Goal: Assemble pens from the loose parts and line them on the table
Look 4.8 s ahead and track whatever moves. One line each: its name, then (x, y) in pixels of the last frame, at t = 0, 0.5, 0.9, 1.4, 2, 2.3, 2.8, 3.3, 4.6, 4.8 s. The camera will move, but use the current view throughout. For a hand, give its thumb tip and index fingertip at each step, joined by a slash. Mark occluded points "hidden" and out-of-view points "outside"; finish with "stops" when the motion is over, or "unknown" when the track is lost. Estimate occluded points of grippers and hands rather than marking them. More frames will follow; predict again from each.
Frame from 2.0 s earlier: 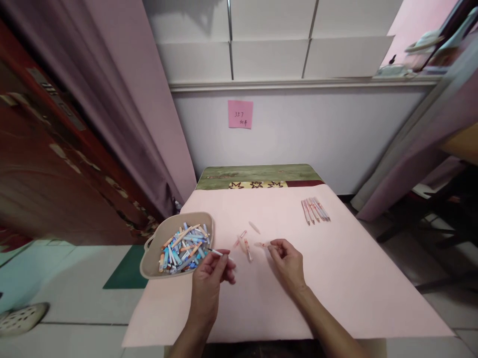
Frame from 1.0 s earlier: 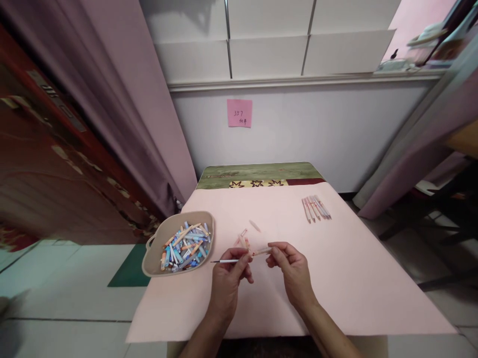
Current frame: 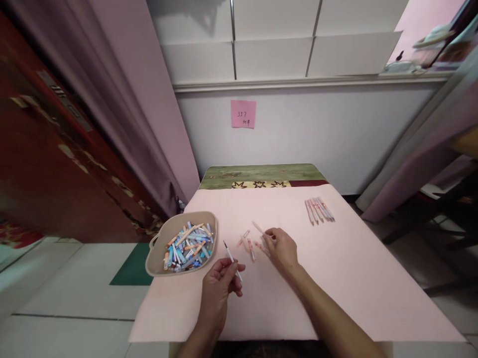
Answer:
white pen refill: (232, 262) (230, 250) (239, 265) (247, 271) (239, 269) (239, 268) (236, 261) (244, 266) hidden hidden
pink patterned rear pen barrel: (261, 247) (261, 247) (261, 247) (261, 247) (261, 247) (261, 247) (267, 244) (276, 256) (269, 267) (268, 266)
pale translucent front pen barrel: (258, 229) (263, 243) (275, 250) (276, 260) (252, 282) (246, 282) (234, 280) (234, 272) (245, 272) (243, 271)
left hand: (238, 262)/(235, 264) (235, 258)/(237, 258) (241, 268)/(242, 266) (250, 275)/(250, 273) (243, 267)/(239, 271) (246, 275)/(244, 270) (237, 269)/(235, 270) (242, 272)/(241, 272) (251, 273)/(254, 270) (250, 273)/(252, 270)
right hand: (266, 237)/(266, 236) (267, 244)/(267, 247) (280, 250)/(277, 251) (280, 258)/(277, 260) (256, 289)/(258, 285) (248, 289)/(247, 291) (270, 246)/(271, 247) (272, 257)/(272, 256) (269, 265)/(271, 275) (265, 272)/(266, 261)

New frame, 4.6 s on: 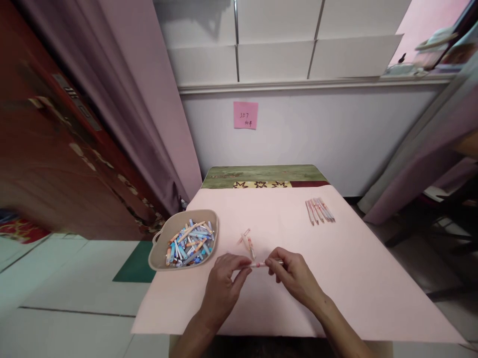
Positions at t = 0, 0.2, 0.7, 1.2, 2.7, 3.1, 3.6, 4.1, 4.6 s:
pink patterned rear pen barrel: (267, 264) (267, 263) (265, 265) (265, 267) (267, 251) (269, 239) (263, 229) (306, 203) (304, 205)
pale translucent front pen barrel: (244, 266) (243, 266) (242, 267) (242, 268) (249, 253) (260, 249) (272, 244) hidden hidden
left hand: (250, 268)/(252, 266) (248, 268)/(251, 265) (246, 269)/(249, 265) (245, 270)/(247, 266) (251, 252)/(253, 255) (253, 249)/(258, 248) (262, 246)/(255, 242) unknown
right hand: (268, 261)/(270, 271) (264, 267)/(265, 257) (264, 269)/(265, 263) (265, 266)/(269, 274) (263, 259)/(261, 254) (262, 246)/(263, 244) (273, 240)/(274, 245) (311, 214)/(314, 217) (308, 216)/(312, 221)

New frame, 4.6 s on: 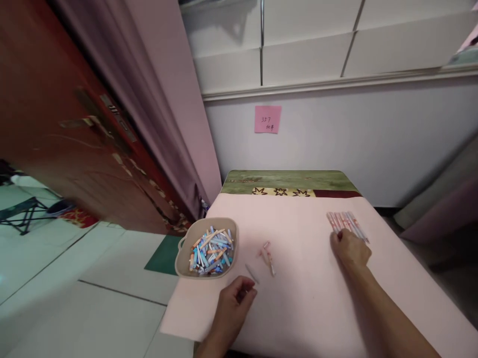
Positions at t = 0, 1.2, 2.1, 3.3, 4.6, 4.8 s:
white pen refill: hidden hidden hidden (231, 246) (232, 268) (243, 266)
pink patterned rear pen barrel: (264, 247) (267, 245) (283, 253) (279, 264) (301, 268) (301, 268)
pale translucent front pen barrel: (264, 258) (264, 258) (264, 258) (264, 258) (258, 254) (273, 269)
left hand: (256, 289)/(254, 288) (193, 244)/(192, 247) (196, 247)/(198, 249) (220, 240)/(218, 241) (237, 266)/(239, 262) (247, 269)/(248, 264)
right hand: (336, 233)/(340, 238) (274, 246)/(270, 245) (289, 259)/(288, 256) (286, 267)/(281, 266) (256, 253)/(257, 255) (269, 271)/(268, 268)

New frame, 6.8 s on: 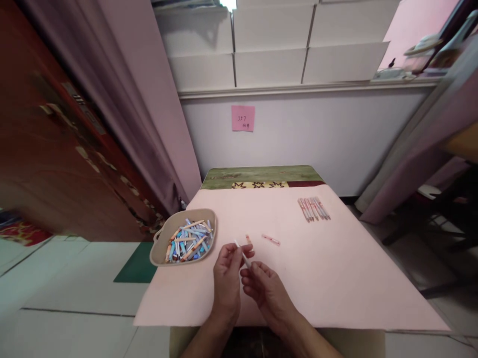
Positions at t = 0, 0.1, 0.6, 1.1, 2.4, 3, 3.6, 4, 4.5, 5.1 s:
white pen refill: (241, 254) (245, 255) (219, 242) (236, 251) hidden hidden hidden hidden hidden hidden
pink patterned rear pen barrel: (271, 240) (271, 240) (270, 238) (269, 239) (247, 252) (252, 252) (250, 253) (252, 255) (248, 255) (252, 257)
pale translucent front pen barrel: (249, 266) (251, 267) (223, 259) (228, 265) (226, 248) (228, 246) stops
left hand: (242, 249)/(240, 250) (248, 255)/(247, 253) (221, 250)/(224, 244) (233, 258)/(232, 256) (234, 250)/(232, 248) (234, 247)/(233, 246) stops
right hand: (253, 263)/(249, 268) (253, 262)/(248, 267) (274, 241)/(274, 239) (272, 237)/(271, 238) (259, 256)/(258, 253) (257, 259)/(260, 248) (259, 261)/(261, 263) (258, 263)/(260, 266) (259, 263)/(259, 269) (256, 264)/(257, 264)

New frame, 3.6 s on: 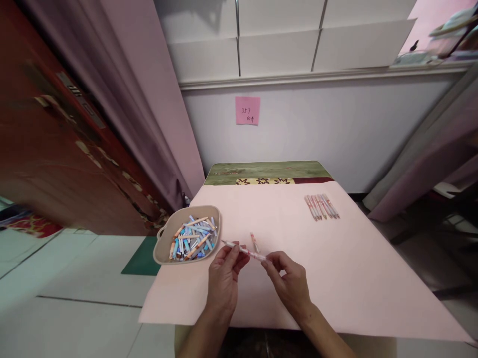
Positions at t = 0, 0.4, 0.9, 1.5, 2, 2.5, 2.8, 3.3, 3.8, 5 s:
pink patterned rear pen barrel: (257, 256) (259, 258) (255, 258) (259, 260) (253, 259) (255, 260) (254, 260) (243, 270) (289, 210) (301, 201)
pale translucent front pen barrel: (233, 246) (234, 246) (234, 246) (235, 247) (235, 244) (237, 243) (239, 244) (244, 240) (297, 227) (307, 213)
left hand: (239, 246)/(237, 245) (238, 247)/(237, 245) (239, 248)/(238, 245) (240, 248)/(239, 245) (241, 248)/(242, 243) (243, 248)/(243, 243) (245, 248)/(247, 244) (246, 251)/(246, 247) (245, 255)/(247, 257) (176, 232)/(176, 235)
right hand: (266, 263)/(267, 265) (264, 265)/(266, 267) (266, 265)/(265, 271) (262, 266)/(263, 266) (262, 263)/(265, 281) (261, 266)/(259, 281) (263, 265)/(262, 285) (267, 265)/(260, 253) (295, 230)/(293, 226) (273, 242)/(273, 246)

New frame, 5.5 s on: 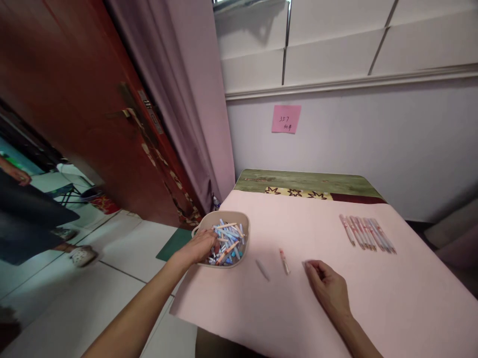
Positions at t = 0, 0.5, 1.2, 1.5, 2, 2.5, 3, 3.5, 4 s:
white pen refill: hidden hidden (242, 270) (246, 266) (276, 290) (285, 281) (287, 282) hidden hidden
gray front pen barrel: (262, 270) (262, 270) (264, 268) (285, 272) (310, 267) (313, 263) (311, 264) (295, 277) (265, 280)
left hand: (210, 254)/(216, 255) (221, 236)/(223, 237) (246, 257)/(246, 252) (249, 258)/(250, 254) (281, 277)/(279, 281) (288, 286)/(285, 287) (288, 288)/(286, 292) (287, 282)/(282, 270) (264, 269)/(269, 271)
right hand: (309, 264)/(307, 267) (310, 263)/(308, 266) (265, 273)/(267, 271) (280, 269)/(280, 275) (305, 270)/(301, 270) (310, 267)/(304, 268) (308, 267)/(303, 268) (288, 282)/(290, 285) (288, 263)/(292, 262)

